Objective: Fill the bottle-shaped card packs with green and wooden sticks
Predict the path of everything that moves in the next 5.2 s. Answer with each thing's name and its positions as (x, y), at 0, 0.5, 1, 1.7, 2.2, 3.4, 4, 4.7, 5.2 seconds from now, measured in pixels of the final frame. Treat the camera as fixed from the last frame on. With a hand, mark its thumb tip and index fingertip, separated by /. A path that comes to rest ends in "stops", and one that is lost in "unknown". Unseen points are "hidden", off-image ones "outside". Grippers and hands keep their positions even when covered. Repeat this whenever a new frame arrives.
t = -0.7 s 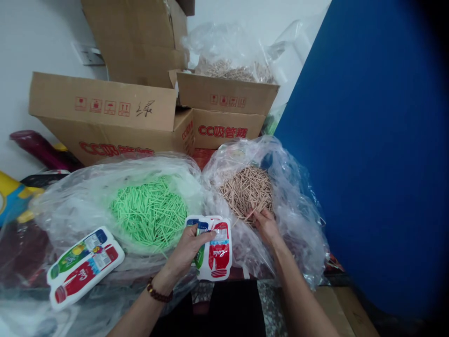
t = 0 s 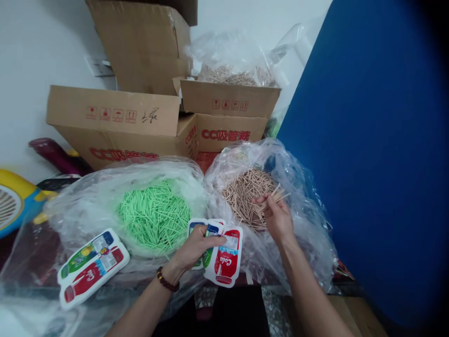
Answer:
bottle-shaped card pack: (222, 254) (215, 252) (207, 232) (190, 224) (172, 260) (104, 271) stops
bottle-shaped card pack: (93, 268) (93, 268) (93, 268) (93, 268) (93, 268) (93, 268) (82, 264) (99, 253) (100, 265)
bunch of wooden sticks: (272, 199) (246, 210) (236, 212) (225, 213) hidden hidden hidden hidden hidden
bunch of green sticks: hidden hidden hidden hidden hidden hidden hidden (148, 232) (153, 223)
left hand: (227, 239)/(229, 234) (230, 238)/(230, 234) (229, 219)/(229, 219) (214, 209)/(212, 209) (188, 228)/(187, 226) (85, 248)/(80, 247) (74, 245)/(82, 245) (82, 243)/(86, 237) (87, 247)/(93, 242)
right hand: (268, 197)/(265, 197) (242, 209)/(240, 209) (241, 196)/(233, 191) (222, 222)/(221, 213) (210, 238)/(212, 231) (163, 227)/(165, 228) (163, 218)/(162, 219) (145, 232)/(144, 236) (148, 226)/(149, 233)

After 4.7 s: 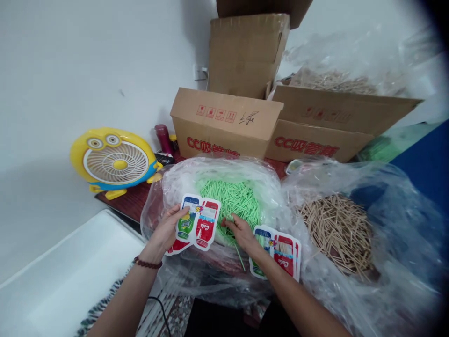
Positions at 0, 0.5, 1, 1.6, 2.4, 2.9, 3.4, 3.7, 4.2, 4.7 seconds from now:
bottle-shaped card pack: (198, 222) (198, 232) (212, 252) (230, 264) (243, 270) (246, 256) (246, 241) (243, 237) (252, 229) (269, 237)
bunch of green sticks: (229, 220) (234, 213) (245, 215) (255, 215) (256, 220) (252, 215) (244, 207) (237, 215) (242, 215) (257, 222)
left hand: (191, 210)/(191, 205) (195, 214)/(195, 211) (212, 225)/(212, 227) (223, 234)/(219, 244) (234, 234)/(235, 246) (239, 226)/(241, 231) (239, 215)/(239, 220) (238, 212)/(239, 216) (247, 222)/(249, 217) (267, 234)/(266, 225)
right hand: (228, 219)/(224, 221) (231, 214)/(229, 221) (244, 206)/(241, 209) (253, 209)/(251, 210) (253, 213)/(252, 219) (246, 216)/(241, 207) (252, 205)/(246, 191) (248, 217)/(240, 201) (260, 219)/(256, 212) (283, 227)/(285, 229)

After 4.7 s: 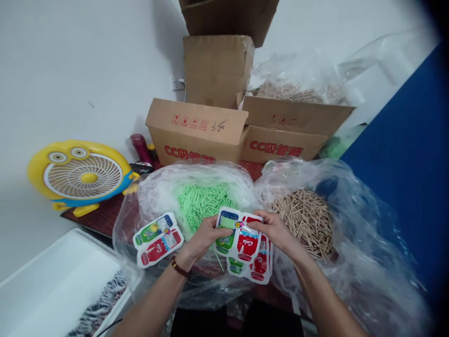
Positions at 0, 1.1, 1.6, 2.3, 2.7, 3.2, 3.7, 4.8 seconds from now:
bottle-shaped card pack: (239, 235) (259, 257) (260, 260) (248, 254) (250, 256) (256, 262) (270, 263) (289, 259)
bunch of wooden sticks: hidden hidden hidden hidden (309, 219) (311, 232) (311, 227) (315, 233)
left hand: (235, 231)/(236, 224) (269, 246)/(265, 245) (266, 245)/(263, 250) (254, 240)/(253, 243) (256, 242)/(255, 245) (264, 248)/(262, 250) (276, 249)/(274, 251) (297, 250)/(294, 247)
right hand: (249, 223)/(252, 225) (269, 241)/(266, 244) (297, 215)/(292, 218) (285, 206)/(287, 204) (306, 215)/(303, 220) (305, 232)/(299, 232) (309, 227)/(304, 228) (311, 233)/(303, 228)

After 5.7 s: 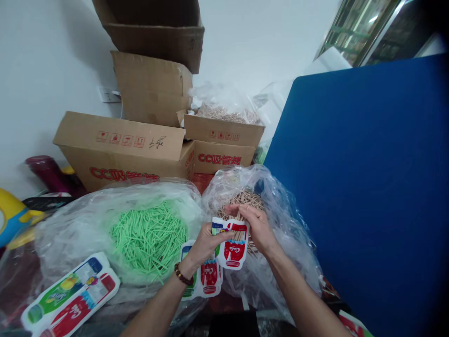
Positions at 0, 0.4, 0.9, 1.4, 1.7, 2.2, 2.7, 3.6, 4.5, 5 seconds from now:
bottle-shaped card pack: (230, 242) (216, 250) (206, 252) (195, 238) (204, 240) (195, 250) (180, 271) (188, 285) (161, 287) (161, 287)
bunch of wooden sticks: (239, 223) (234, 229) (230, 228) (216, 220) (219, 224) (213, 228) hidden hidden hidden hidden
left hand: (235, 234)/(234, 233) (228, 229)/(228, 232) (223, 225)/(221, 230) (208, 216)/(207, 222) (214, 220)/(209, 224) (208, 232)/(206, 225) (200, 237)/(200, 237) (175, 276)/(170, 254) (71, 280)/(74, 275) (49, 277)/(56, 274)
right hand: (240, 208)/(232, 206) (238, 205)/(228, 203) (231, 206)/(223, 208) (241, 211)/(240, 208) (217, 233)/(214, 223) (209, 236)/(208, 227) (205, 245)/(203, 234) (210, 261)/(207, 258) (158, 281)/(163, 285) (165, 248)/(167, 251)

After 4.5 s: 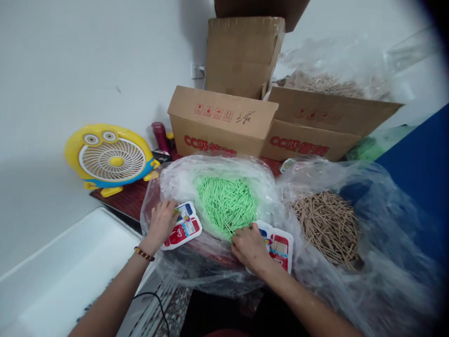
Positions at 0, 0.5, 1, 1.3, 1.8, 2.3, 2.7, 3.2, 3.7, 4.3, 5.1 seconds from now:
bottle-shaped card pack: (180, 226) (179, 218) (188, 227) (195, 234) (198, 245) (195, 252) (199, 259) (210, 261) (224, 256) (218, 265) (237, 266)
bunch of green sticks: hidden hidden hidden hidden hidden (233, 213) (231, 218) (243, 209) (245, 213) (241, 215) (259, 212)
left hand: (178, 212)/(178, 209) (171, 205)/(173, 204) unknown
right hand: (234, 240)/(236, 245) (238, 216)/(237, 219) (235, 216)/(236, 217) (232, 210)/(234, 212) (227, 214)/(227, 217) (229, 211)/(232, 218) (227, 219)/(226, 219) (243, 204)/(244, 205) (245, 207)/(242, 207) (238, 211)/(236, 211) (262, 204)/(258, 203)

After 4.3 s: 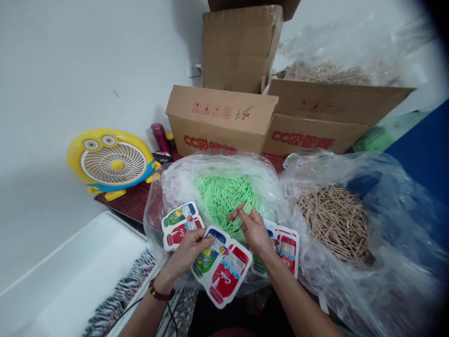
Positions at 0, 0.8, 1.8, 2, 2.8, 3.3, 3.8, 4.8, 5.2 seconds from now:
bottle-shaped card pack: (222, 266) (241, 266) (246, 253) (241, 246) (235, 228) (265, 234) (283, 239) (302, 253) (299, 263)
bunch of green sticks: (243, 214) (261, 211) (235, 216) (229, 212) (227, 216) (254, 221) (272, 223) (286, 235) hidden
left hand: (216, 238)/(215, 245) (232, 239)/(223, 252) (230, 229)/(232, 232) (224, 226)/(227, 228) (222, 215)/(226, 211) (259, 227)/(259, 224) (279, 231)/(276, 224) (295, 247)/(290, 243) (303, 250)/(292, 234)
right hand: (240, 211)/(238, 211) (264, 203)/(259, 202) (236, 209)/(234, 212) (232, 205)/(226, 205) (238, 215)/(242, 223) (270, 223)/(271, 226) (292, 228)/(294, 233) (310, 235)/(311, 241) (306, 242)/(306, 245)

